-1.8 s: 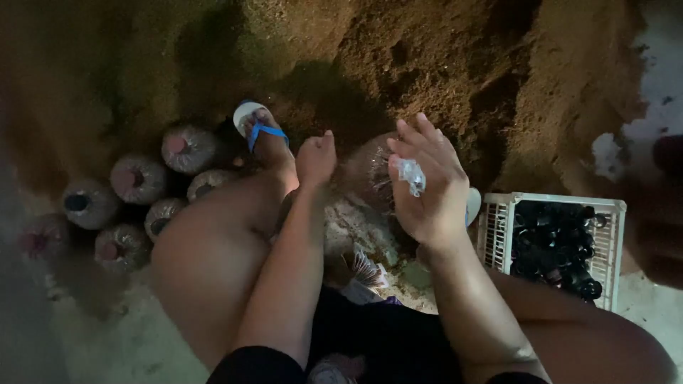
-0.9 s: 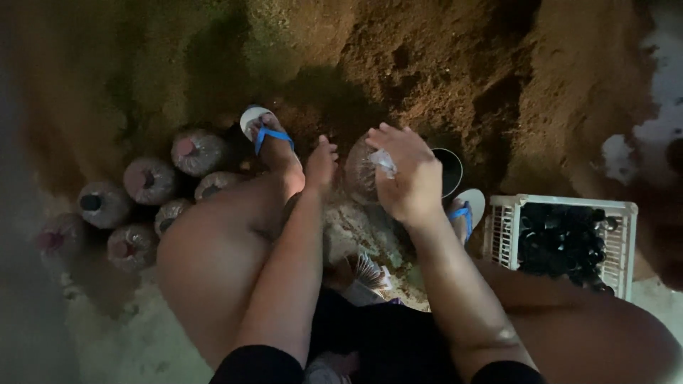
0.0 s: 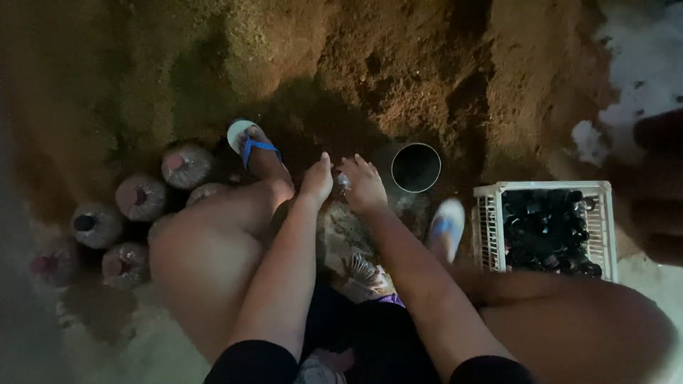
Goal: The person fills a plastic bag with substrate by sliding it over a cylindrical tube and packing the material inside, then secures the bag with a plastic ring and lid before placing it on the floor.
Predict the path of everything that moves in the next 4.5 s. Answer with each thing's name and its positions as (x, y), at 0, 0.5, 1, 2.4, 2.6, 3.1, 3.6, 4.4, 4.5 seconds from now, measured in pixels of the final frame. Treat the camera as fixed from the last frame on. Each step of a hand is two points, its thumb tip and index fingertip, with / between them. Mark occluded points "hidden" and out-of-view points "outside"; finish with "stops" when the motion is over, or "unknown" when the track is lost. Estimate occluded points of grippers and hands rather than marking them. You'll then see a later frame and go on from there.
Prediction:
clear plastic bag of substrate: (341, 182) (344, 179) (341, 174) (355, 185) (359, 188) (395, 218) (430, 203) (425, 209) (430, 210)
left hand: (324, 152)/(332, 164) (322, 155)/(325, 164) (310, 150)/(316, 156) (326, 160)/(325, 167) (336, 158)/(352, 169) (377, 203)/(373, 198) (415, 192)/(412, 192) (433, 167)/(422, 182) (448, 176)/(424, 181)
right hand: (346, 184)/(342, 169) (348, 173)/(347, 163) (350, 166)/(343, 148) (356, 219)/(379, 190) (356, 216)/(382, 175) (398, 227)/(418, 208) (432, 228)/(443, 194) (431, 226)/(438, 196) (430, 233)/(445, 195)

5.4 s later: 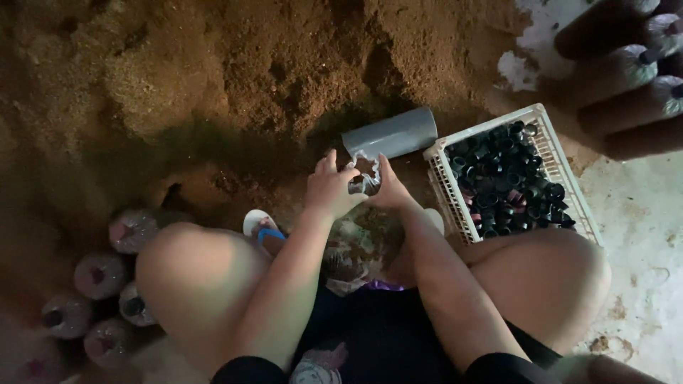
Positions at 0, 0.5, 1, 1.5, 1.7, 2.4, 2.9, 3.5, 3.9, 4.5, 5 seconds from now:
clear plastic bag of substrate: (364, 176) (361, 175) (366, 171) (366, 182) (368, 179) (365, 182) (359, 158) (342, 172) (348, 157) (339, 167) (334, 176)
left hand: (363, 193)/(356, 175) (361, 177)/(359, 185) (362, 167)/(357, 175) (364, 167)/(358, 172) (365, 171)/(361, 175) (365, 174)/(361, 180) (318, 148)/(323, 151) (320, 150)/(330, 158) (304, 154)/(317, 162) (313, 151)/(324, 163) (317, 162)/(328, 173)
right hand: (359, 201)/(379, 154) (356, 185)/(360, 163) (349, 185)/(357, 166) (354, 184)/(360, 172) (356, 184)/(361, 171) (358, 181)/(355, 165) (363, 136)/(363, 131) (345, 153)/(345, 144) (353, 137)/(354, 137) (341, 152)/(339, 138) (324, 176)/(332, 158)

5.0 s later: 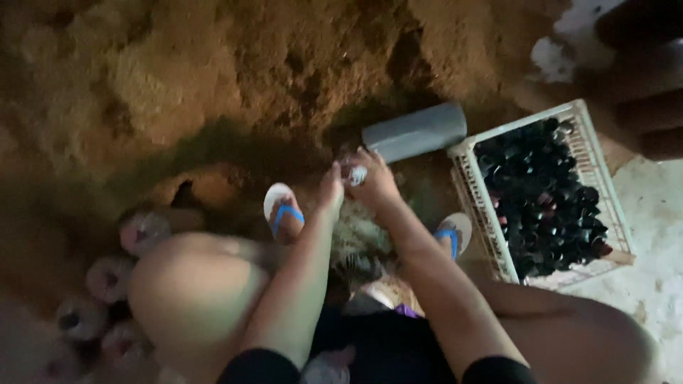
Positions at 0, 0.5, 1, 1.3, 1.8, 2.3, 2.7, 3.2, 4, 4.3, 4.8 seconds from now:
clear plastic bag of substrate: (353, 176) (364, 175) (357, 181) (364, 174) (372, 186) (365, 180) stops
gray cylindrical tube: (414, 131) (414, 131) (414, 131) (414, 131) (414, 131) (425, 125) (427, 129) (428, 115) (408, 192) (410, 165) (408, 143)
left hand: (336, 162)/(346, 172) (355, 170)/(345, 152) (350, 170)/(346, 152) (352, 166)/(344, 162) (373, 158)/(370, 143) (399, 150)/(392, 130) (392, 151)/(389, 126) (424, 154)/(396, 129) (416, 225)/(395, 197) (407, 211)/(386, 181) (407, 192)/(394, 176)
right hand: (344, 180)/(352, 160) (377, 167)/(382, 154) (366, 172)/(367, 174) (374, 186)/(383, 151) (408, 168)/(408, 148) (423, 145)/(435, 157) (418, 130)/(442, 147) (438, 122)/(450, 120) (389, 202)/(430, 191) (395, 167)/(436, 156) (392, 133)/(433, 130)

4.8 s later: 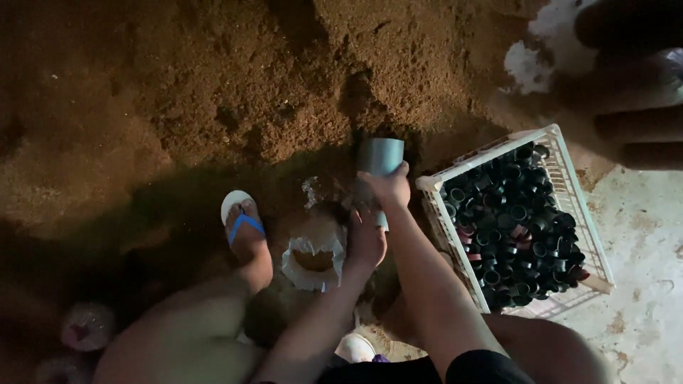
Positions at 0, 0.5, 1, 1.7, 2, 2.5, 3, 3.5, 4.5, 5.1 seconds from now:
clear plastic bag of substrate: (315, 254) (315, 254) (322, 259) (303, 260) (296, 278) (301, 282) (313, 291) (310, 297) stops
gray cylindrical tube: (379, 179) (367, 187) (373, 219) (382, 262) (393, 248) (387, 222) (404, 228) (390, 239) (377, 201) (347, 200)
left hand: (381, 232)/(367, 215) (382, 264)/(376, 263) (308, 251)/(306, 230) (287, 247)/(305, 216) (290, 261)/(303, 215) (291, 247)/(296, 201) (293, 220)/(302, 206) (379, 246)/(379, 240) (367, 242)/(375, 234) (371, 255)/(367, 255)
right hand: (360, 173)/(404, 164) (352, 186)/(389, 154) (348, 244)/(374, 166) (356, 306)/(340, 223) (370, 292)/(339, 217) (361, 251)/(325, 219) (371, 266)/(361, 193) (377, 238)/(415, 220) (358, 194)/(405, 176) (329, 210)/(362, 165)

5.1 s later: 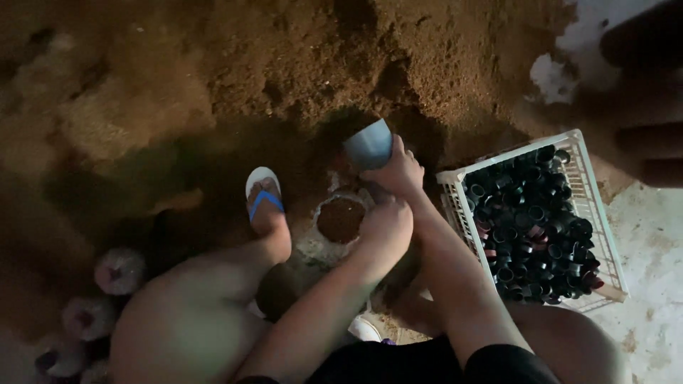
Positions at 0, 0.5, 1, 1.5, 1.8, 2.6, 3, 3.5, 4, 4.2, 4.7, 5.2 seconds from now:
clear plastic bag of substrate: (341, 219) (343, 241) (331, 237) (334, 243) (330, 247) (357, 246) (353, 235) (340, 219) (346, 232) (348, 231) (355, 235) (349, 237)
gray cylindrical tube: (379, 165) (387, 227) (389, 313) (386, 296) (380, 301) (394, 217) (399, 207) (393, 240) stops
left hand: (400, 213)/(395, 216) (340, 219)/(334, 217) (329, 221)/(336, 183) (331, 215)/(343, 182) (330, 208)/(334, 185) (375, 178)/(370, 166) (377, 190)/(370, 163) (317, 208)/(312, 203) (314, 230)/(313, 234) (319, 222)/(315, 232) (325, 220)/(320, 224) (338, 203)/(323, 195)
right hand: (361, 174)/(395, 137) (377, 208)/(398, 139) (397, 257)/(381, 183) (399, 253)/(364, 184) (400, 246)/(362, 189) (386, 213)/(419, 149) (395, 192)/(420, 166) (347, 204)/(371, 212) (379, 211)/(385, 219) (383, 213)/(384, 212) (391, 206)/(395, 218) (369, 218)/(389, 233)

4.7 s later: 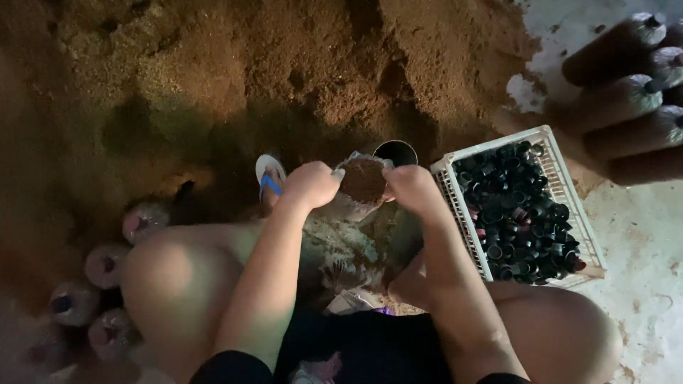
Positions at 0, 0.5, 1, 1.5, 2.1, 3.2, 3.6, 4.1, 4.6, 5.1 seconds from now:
clear plastic bag of substrate: (361, 186) (354, 195) (357, 202) (353, 200) (357, 206) (354, 215) (351, 208) (368, 197) (352, 204) (349, 200)
left hand: (334, 180)/(328, 190) (343, 172)/(329, 171) (331, 186)/(326, 200) (330, 194)/(325, 180) (354, 208)/(355, 212) (347, 212)/(346, 208) (354, 209)/(346, 190) (371, 187)/(366, 184) (352, 190)/(351, 192) (347, 201)/(347, 204)
right hand: (389, 180)/(393, 191) (369, 193)/(388, 209) (381, 193)/(392, 203) (369, 192)/(368, 173) (360, 197)/(356, 199) (357, 213)/(359, 199) (360, 206)/(363, 207) (374, 183)/(373, 185) (357, 191)/(358, 191) (357, 203)/(357, 203)

